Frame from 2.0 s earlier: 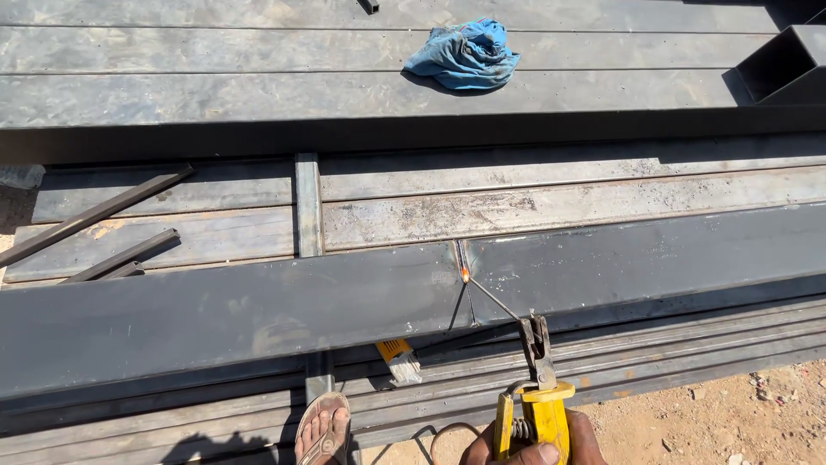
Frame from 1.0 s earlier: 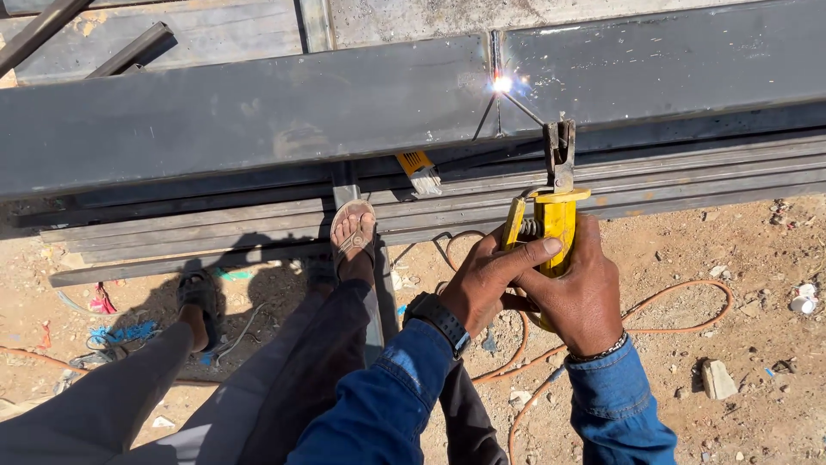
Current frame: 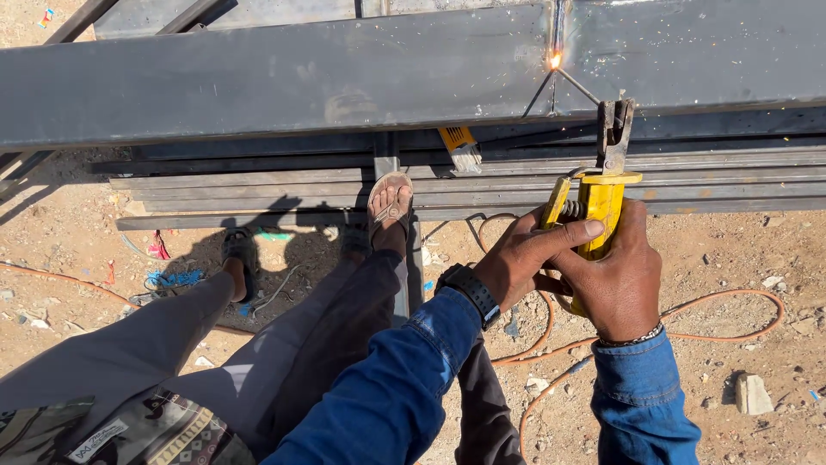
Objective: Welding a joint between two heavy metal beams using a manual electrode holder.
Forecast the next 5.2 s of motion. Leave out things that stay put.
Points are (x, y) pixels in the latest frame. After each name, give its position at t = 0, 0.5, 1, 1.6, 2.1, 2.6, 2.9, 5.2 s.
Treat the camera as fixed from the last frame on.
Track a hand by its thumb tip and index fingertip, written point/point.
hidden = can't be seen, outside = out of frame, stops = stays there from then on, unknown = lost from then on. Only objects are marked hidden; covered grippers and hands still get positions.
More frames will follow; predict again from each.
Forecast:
left hand: (585, 230)/(591, 220) (583, 227)/(591, 218) (585, 233)/(592, 226) (593, 238)/(602, 226) (595, 240)/(602, 230) (589, 241)/(596, 232) (590, 243)/(598, 237) unknown
right hand: (551, 233)/(601, 213) (548, 232)/(599, 213) (551, 237)/(600, 208) (554, 247)/(604, 218) stops

